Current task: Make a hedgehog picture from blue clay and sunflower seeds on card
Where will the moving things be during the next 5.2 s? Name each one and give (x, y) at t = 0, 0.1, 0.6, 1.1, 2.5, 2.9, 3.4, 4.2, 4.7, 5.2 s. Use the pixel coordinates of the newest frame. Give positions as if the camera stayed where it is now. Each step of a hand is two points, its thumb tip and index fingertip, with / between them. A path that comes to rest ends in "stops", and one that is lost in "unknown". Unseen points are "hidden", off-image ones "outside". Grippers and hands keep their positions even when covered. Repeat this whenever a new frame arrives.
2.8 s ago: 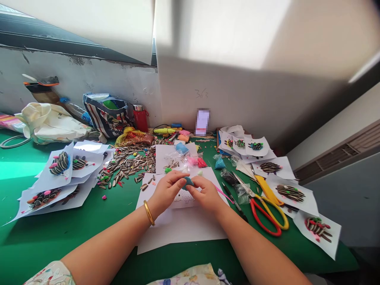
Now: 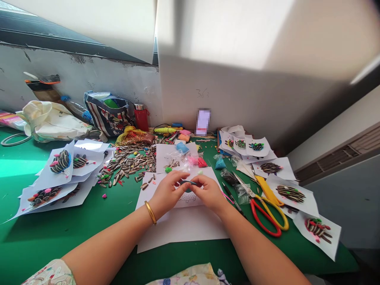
flat blue clay piece: (188, 184) (188, 186) (188, 185) (188, 185) (187, 182) (188, 185) (192, 183) (188, 194) stops
left hand: (189, 183)/(190, 178) (188, 182)/(187, 185) (189, 183)/(188, 184) (191, 186)/(190, 178) (191, 182)/(189, 181) (188, 179)/(188, 182) (183, 176)/(185, 172) (184, 186)/(186, 184) (185, 192)/(188, 186) (190, 199)/(188, 185)
right hand: (188, 185)/(189, 187) (188, 186)/(188, 186) (189, 188)/(188, 189) (191, 183)/(189, 183) (189, 185)/(189, 182) (188, 185)/(189, 184) (195, 180)/(194, 179) (190, 190)/(187, 190) (194, 189)/(187, 186) (195, 189)/(190, 188)

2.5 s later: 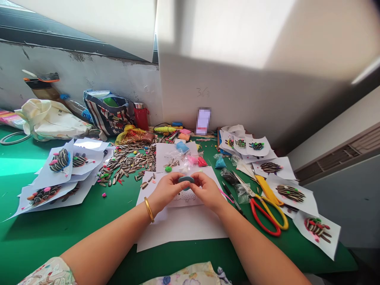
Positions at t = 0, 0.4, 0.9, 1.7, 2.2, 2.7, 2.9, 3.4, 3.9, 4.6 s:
flat blue clay piece: (186, 181) (188, 184) (192, 182) (188, 193) stops
left hand: (191, 182)/(189, 180) (188, 179)/(188, 181) (183, 175)/(185, 172) (184, 185)/(186, 183) (185, 191)/(187, 186) (190, 198)/(188, 185) (190, 198)/(189, 186) (189, 196)/(191, 188) (190, 196)/(192, 184) (185, 205)/(189, 182)
right hand: (189, 185)/(189, 181) (188, 184)/(189, 184) (195, 179)/(193, 178) (190, 189)/(187, 189) (193, 188)/(187, 185) (194, 189)/(190, 187) (195, 188)/(192, 186) (196, 188)/(194, 187) (199, 184)/(193, 184) (204, 182)/(198, 180)

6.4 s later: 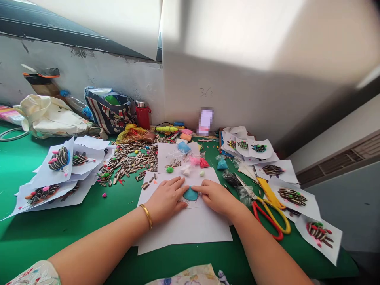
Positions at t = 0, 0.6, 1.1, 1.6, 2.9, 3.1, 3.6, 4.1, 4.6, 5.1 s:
left hand: (186, 205)/(190, 188) (189, 207)/(191, 187) (192, 210)/(193, 187) (201, 226)/(201, 194) (186, 214)/(189, 186) (186, 213)/(188, 184) (185, 213)/(187, 184) (185, 213)/(187, 183) (185, 211)/(188, 184) (185, 207)/(188, 184)
right hand: (204, 194)/(190, 188) (204, 192)/(192, 187) (206, 190)/(194, 186) (205, 189)/(196, 186) (209, 204)/(194, 194) (204, 202)/(191, 194) (201, 200)/(192, 194) (195, 199)/(198, 190) (195, 198)/(192, 191) (196, 206)/(188, 203)

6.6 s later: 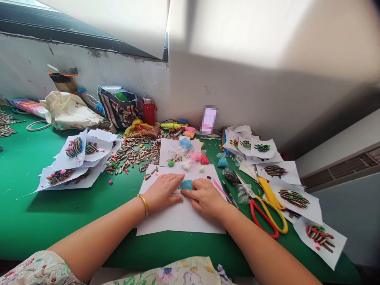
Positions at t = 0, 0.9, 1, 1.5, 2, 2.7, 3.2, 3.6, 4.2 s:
right hand: (190, 198)/(182, 193) (190, 200)/(181, 195) (189, 200)/(181, 195) (190, 198)/(182, 192) (187, 192)/(188, 175) (193, 187)/(189, 181) (199, 196)/(188, 195) (193, 198)/(185, 197) (199, 192)/(188, 188)

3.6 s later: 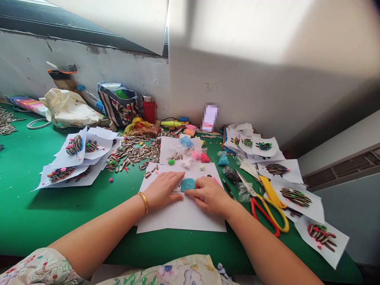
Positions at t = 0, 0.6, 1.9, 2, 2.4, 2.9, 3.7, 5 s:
right hand: (193, 197)/(185, 195) (199, 190)/(188, 187) (202, 194)/(192, 191) (202, 194)/(190, 189) (203, 191)/(193, 188) (203, 191)/(193, 189) (205, 188)/(195, 184) (202, 187)/(191, 180)

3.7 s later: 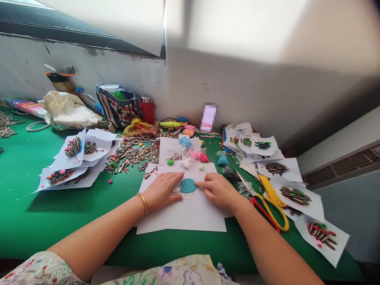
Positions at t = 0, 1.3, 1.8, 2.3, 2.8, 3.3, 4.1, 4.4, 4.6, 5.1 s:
right hand: (205, 188)/(194, 185) (202, 187)/(191, 180) (201, 186)/(189, 178) (198, 187)/(187, 178) (191, 189)/(183, 181) (188, 191)/(181, 182) (189, 189)/(181, 181) (192, 186)/(184, 179) (192, 187)/(184, 180) (191, 194)/(182, 188)

